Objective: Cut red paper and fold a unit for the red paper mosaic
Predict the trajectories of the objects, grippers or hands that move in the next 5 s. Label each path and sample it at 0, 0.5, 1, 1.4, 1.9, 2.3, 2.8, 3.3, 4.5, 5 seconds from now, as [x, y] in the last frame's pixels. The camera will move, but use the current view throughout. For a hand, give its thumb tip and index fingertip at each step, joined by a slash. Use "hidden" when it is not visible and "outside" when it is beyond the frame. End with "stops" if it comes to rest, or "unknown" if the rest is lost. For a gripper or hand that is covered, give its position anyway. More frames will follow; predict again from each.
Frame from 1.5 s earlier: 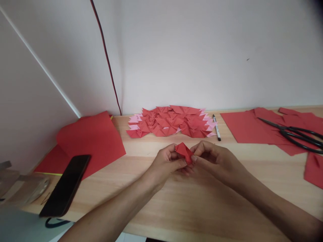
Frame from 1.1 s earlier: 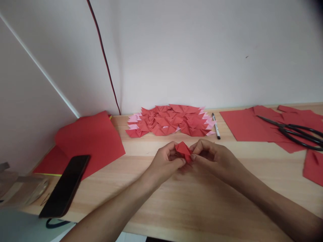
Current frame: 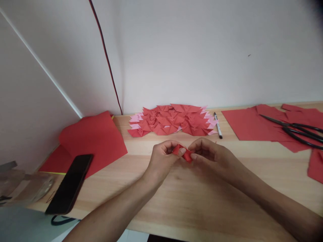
small folded red paper: [185, 154] [189, 159] [186, 158] [185, 160] [186, 165] [185, 166] [186, 165] [193, 164] [192, 169] [192, 166]
left hand: [187, 149]/[185, 151] [186, 153]/[185, 152] [184, 154]/[187, 157] [184, 155]/[186, 157] [189, 158]/[188, 159] [187, 154]/[185, 160] [187, 154]/[186, 159] [188, 156]/[187, 161] [187, 160]/[190, 162] [191, 158]/[190, 159]
right hand: [191, 154]/[192, 156] [195, 157]/[199, 164] [192, 155]/[195, 163] [193, 154]/[200, 163] [194, 157]/[202, 167] [192, 156]/[199, 165] [193, 153]/[199, 163] [195, 151]/[200, 159] [194, 157]/[196, 164] [194, 154]/[201, 162]

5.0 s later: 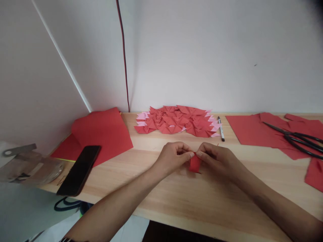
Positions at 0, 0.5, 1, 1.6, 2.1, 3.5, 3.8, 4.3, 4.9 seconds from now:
left hand: [194, 155]/[193, 156] [194, 156]/[195, 161] [194, 159]/[196, 164] [195, 160]/[196, 163] [193, 155]/[193, 159] [195, 153]/[193, 157] [194, 155]/[194, 159] [198, 161]/[197, 163] [204, 168]/[203, 168]

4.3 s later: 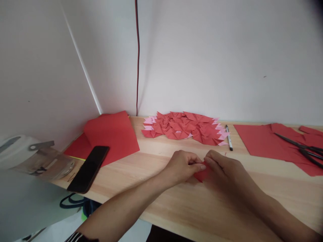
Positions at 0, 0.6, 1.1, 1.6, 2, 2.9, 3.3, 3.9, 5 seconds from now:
left hand: [205, 168]/[204, 171] [211, 176]/[210, 176] [212, 174]/[208, 175] [208, 171]/[208, 176] [208, 176]/[206, 180] [207, 172]/[208, 182] [209, 171]/[209, 179] [204, 170]/[205, 178] [210, 174]/[206, 177]
right hand: [206, 158]/[213, 169] [205, 160]/[214, 173] [205, 160]/[214, 173] [205, 160]/[214, 173] [203, 164]/[213, 178] [203, 163]/[215, 176] [203, 162]/[215, 175] [202, 162]/[212, 175] [200, 160]/[209, 171]

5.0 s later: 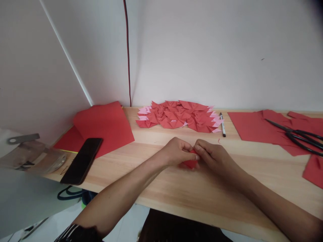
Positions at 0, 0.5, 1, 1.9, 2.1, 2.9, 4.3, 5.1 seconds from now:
small folded red paper: [191, 161] [190, 157] [193, 157] [191, 154] [192, 158] [196, 158] [192, 162] [188, 157]
left hand: [203, 159]/[200, 162] [199, 154]/[196, 157] [203, 156]/[199, 161] [204, 156]/[198, 156] [205, 159]/[198, 160] [203, 156]/[201, 163] [204, 158]/[200, 161] [201, 157]/[195, 159]
right hand: [194, 146]/[203, 156] [197, 147]/[206, 157] [199, 146]/[207, 156] [198, 147]/[206, 158] [197, 149]/[207, 160] [201, 146]/[210, 157] [197, 147]/[202, 156] [198, 150]/[205, 161]

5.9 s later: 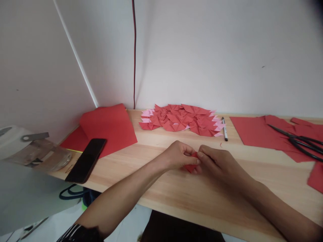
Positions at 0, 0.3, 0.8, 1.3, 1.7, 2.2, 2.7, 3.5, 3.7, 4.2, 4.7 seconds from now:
small folded red paper: [192, 163] [196, 157] [199, 146] [198, 150] [200, 155] [202, 153] [200, 156] [200, 144] [202, 144] stops
left hand: [205, 163]/[202, 164] [200, 152]/[199, 160] [197, 152]/[201, 148] [198, 150]/[201, 151] [197, 151]/[201, 158] [198, 153]/[195, 161] [197, 152]/[197, 158] [194, 141]/[194, 145] [194, 142]/[194, 145] [197, 145]/[198, 147] [197, 145]/[198, 145]
right hand: [199, 153]/[209, 165] [204, 149]/[214, 160] [210, 142]/[216, 155] [207, 147]/[207, 152] [202, 149]/[204, 156] [205, 147]/[208, 155] [202, 150]/[203, 157] [206, 149]/[201, 137] [209, 148]/[203, 137] [212, 150]/[206, 133] [217, 146]/[209, 134]

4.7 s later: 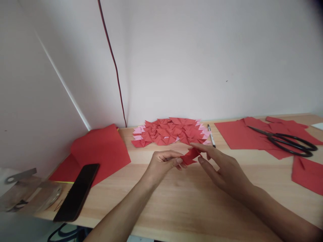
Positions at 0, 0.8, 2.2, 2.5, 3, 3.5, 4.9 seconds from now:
small folded red paper: [190, 157] [191, 159] [188, 163] [189, 163] [190, 163] [189, 164] [185, 161]
left hand: [184, 159]/[186, 159] [185, 158]/[184, 157] [185, 162]/[188, 165] [185, 163]/[187, 165] [183, 169]/[190, 168] [187, 163]/[188, 167] [184, 158]/[183, 160]
right hand: [202, 158]/[193, 146] [199, 159]/[193, 151] [195, 158]/[196, 164] [196, 158]/[194, 164] [199, 162]/[194, 163] [194, 161]/[194, 166] [199, 159]/[192, 160]

